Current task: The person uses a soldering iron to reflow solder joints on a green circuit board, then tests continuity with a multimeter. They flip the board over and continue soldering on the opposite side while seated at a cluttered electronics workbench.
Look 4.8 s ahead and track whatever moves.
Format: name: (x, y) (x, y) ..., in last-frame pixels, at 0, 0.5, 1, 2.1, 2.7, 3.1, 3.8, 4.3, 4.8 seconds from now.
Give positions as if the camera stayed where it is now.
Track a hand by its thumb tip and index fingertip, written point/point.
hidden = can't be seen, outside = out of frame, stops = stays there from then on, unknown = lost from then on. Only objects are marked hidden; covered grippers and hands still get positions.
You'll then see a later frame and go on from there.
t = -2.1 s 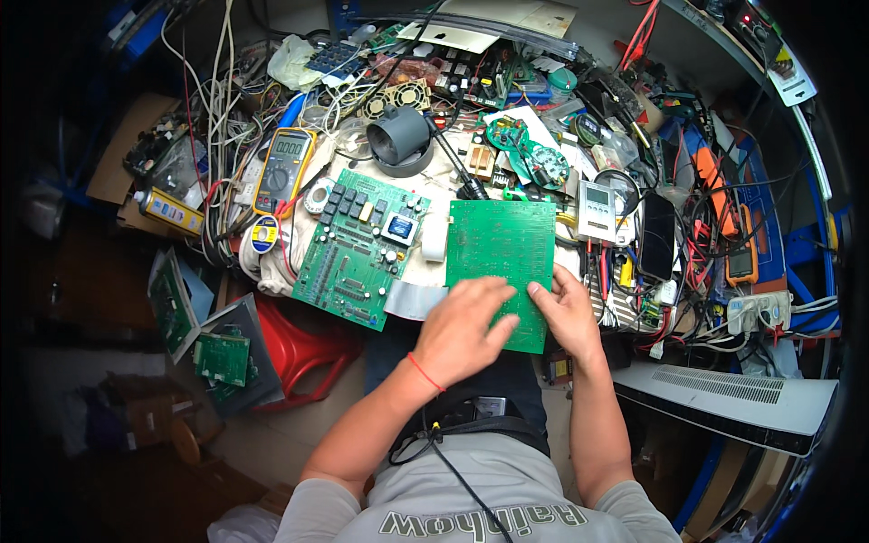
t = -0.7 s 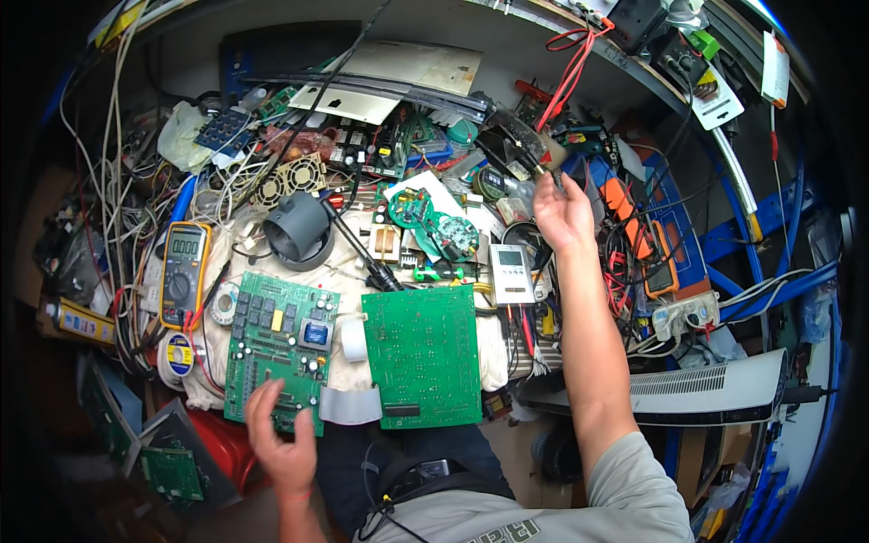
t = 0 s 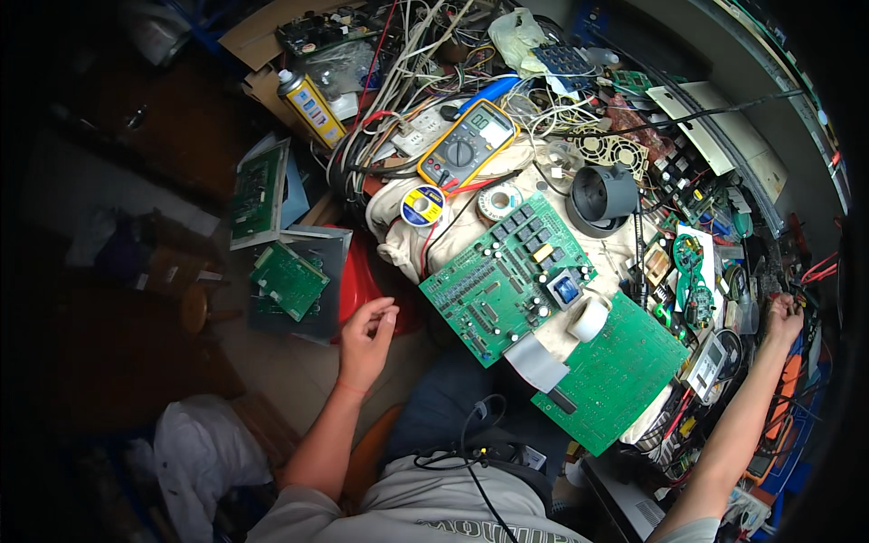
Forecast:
soldering iron: (777, 282) (776, 341) (748, 405) (703, 428) (629, 418) (628, 414) (635, 404) (633, 404) (639, 399)
white tape roll: (588, 320) (588, 320) (588, 320) (588, 320) (588, 320) (588, 320) (588, 320) (587, 300) (603, 245)
thin solder wire strand: hidden hidden (403, 235) (403, 317) (499, 394) (503, 402) hidden hidden hidden
left hand: (392, 315)/(390, 298) (425, 262)/(422, 257) (409, 258)/(409, 249) (405, 364)/(422, 367) (555, 447)/(572, 440) (549, 453)/(560, 448) (582, 375)/(579, 356) (580, 303)/(574, 276) (608, 315)/(611, 298)
right hand: (797, 302)/(794, 301) (795, 390)/(789, 382) (764, 448)/(760, 432) (724, 484)/(723, 442) (565, 481)/(595, 472) (592, 452)/(597, 461) (606, 437)/(613, 444) (603, 436)/(613, 446) (607, 429)/(617, 442)

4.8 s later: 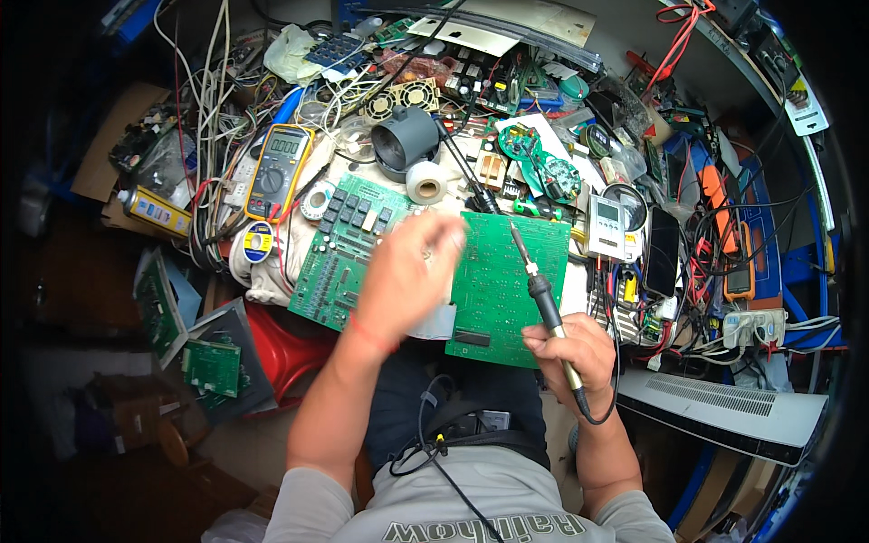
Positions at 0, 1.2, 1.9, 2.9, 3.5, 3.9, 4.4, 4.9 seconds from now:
soldering iron: (542, 296) (547, 285) (529, 275) stops
left hand: (455, 239)/(450, 222) (445, 261)/(440, 260) (451, 252)/(447, 251) stops
right hand: (526, 340)/(539, 347) (568, 301)/(560, 280) (536, 294)/(543, 273) (529, 294)/(534, 274) unknown

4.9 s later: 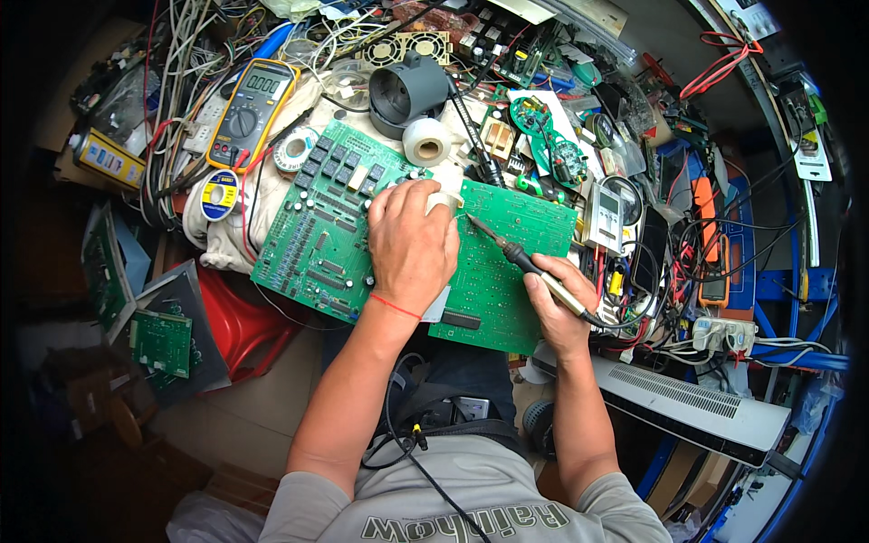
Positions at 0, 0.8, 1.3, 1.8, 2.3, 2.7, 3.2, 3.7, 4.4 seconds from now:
soldering iron: (518, 258) (518, 260) (516, 262) (516, 263) (515, 263) (532, 262) (553, 261) (586, 267) (548, 279)
thin solder wire strand: (292, 320) (293, 321) (293, 320) (292, 320) (292, 320) (292, 320) (273, 309) (255, 332) (280, 333)
left hand: (450, 222)/(445, 215) (451, 225)/(444, 221) (451, 224)/(445, 221) (454, 227)/(446, 220) (454, 226)/(446, 220) (454, 225)/(448, 221) (368, 251)/(364, 243) (255, 353)/(256, 351) (284, 350)/(285, 349)

